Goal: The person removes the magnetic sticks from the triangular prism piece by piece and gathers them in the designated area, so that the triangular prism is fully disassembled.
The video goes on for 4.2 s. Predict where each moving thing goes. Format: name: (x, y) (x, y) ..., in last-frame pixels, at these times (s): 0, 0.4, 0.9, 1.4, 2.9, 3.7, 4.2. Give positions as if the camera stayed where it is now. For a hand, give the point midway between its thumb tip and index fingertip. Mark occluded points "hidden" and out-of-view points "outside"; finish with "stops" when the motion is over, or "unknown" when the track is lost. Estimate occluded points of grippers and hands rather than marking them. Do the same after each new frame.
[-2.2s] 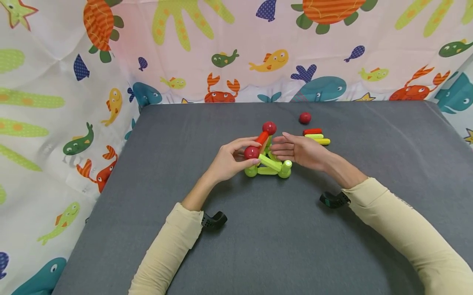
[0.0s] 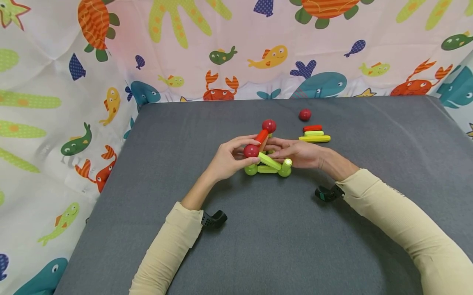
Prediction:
long pink magnetic stick: (263, 144) (267, 148) (266, 149) (269, 153) (274, 148) (297, 142) (314, 145)
right hand: (268, 147) (268, 145) (270, 140) (269, 137) (279, 139) (304, 130) (324, 134)

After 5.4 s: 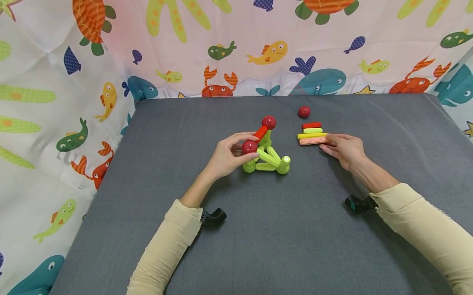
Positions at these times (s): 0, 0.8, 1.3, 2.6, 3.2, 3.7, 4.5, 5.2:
right hand: (327, 134) (324, 123) (288, 133) (263, 151) (260, 152) (258, 153) (261, 155) (263, 157)

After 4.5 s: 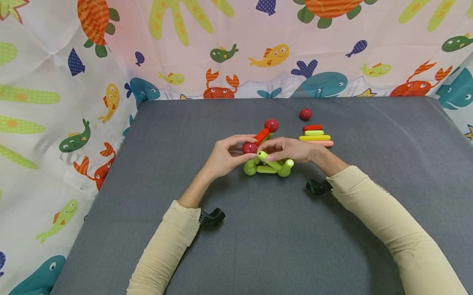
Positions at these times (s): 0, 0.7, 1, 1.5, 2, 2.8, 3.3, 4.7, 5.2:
long lime-green magnetic stick: (270, 161) (270, 160) (271, 159) (272, 155) (273, 154) (274, 153) (278, 150) (326, 139) (325, 146)
right hand: (263, 157) (265, 159) (266, 157) (269, 154) (269, 152) (270, 150) (273, 148) (331, 131) (332, 139)

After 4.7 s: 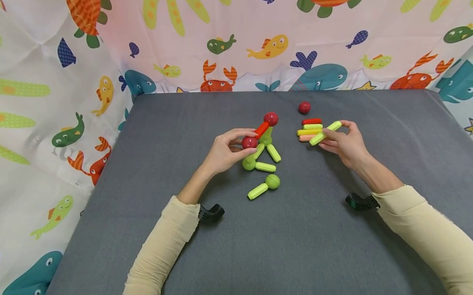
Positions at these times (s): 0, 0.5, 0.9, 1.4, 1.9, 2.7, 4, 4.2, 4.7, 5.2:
long lime-green magnetic stick: (325, 134) (325, 141) (320, 143) stops
short lime-green magnetic stick: (257, 192) (257, 192) (257, 192) (257, 192) (257, 192) (259, 194) (297, 153) (297, 153) (294, 152) (291, 159)
green magnetic ball: (273, 182) (273, 182) (273, 182) (273, 182) (273, 182) (274, 185) (284, 166) (283, 165) (282, 165) (270, 199)
right hand: (330, 125) (332, 133) (334, 133) (328, 134) (301, 149) (268, 190) (287, 161) (286, 160) (285, 158) (276, 181)

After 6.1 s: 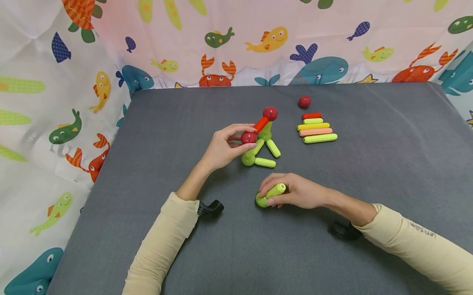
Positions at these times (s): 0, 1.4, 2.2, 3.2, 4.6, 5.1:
short lime-green magnetic stick: (276, 191) (300, 139) (302, 136) (318, 141) (323, 144) (320, 146)
green magnetic ball: (262, 199) (296, 160) (298, 160) (330, 159) (343, 151) (347, 147)
right hand: (267, 198) (292, 141) (294, 139) (312, 144) (331, 138) (337, 134)

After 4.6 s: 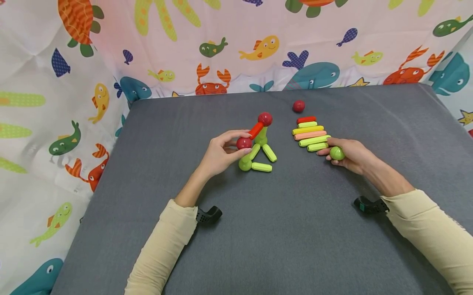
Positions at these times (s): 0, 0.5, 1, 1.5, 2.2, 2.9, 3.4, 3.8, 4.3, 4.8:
green magnetic ball: (337, 153) (340, 149) (335, 137) (330, 121) (315, 105) (309, 106) stops
right hand: (325, 140) (330, 136) (334, 132) (330, 118) (315, 103) (311, 103) (327, 96) (324, 101) (296, 118) (279, 132)

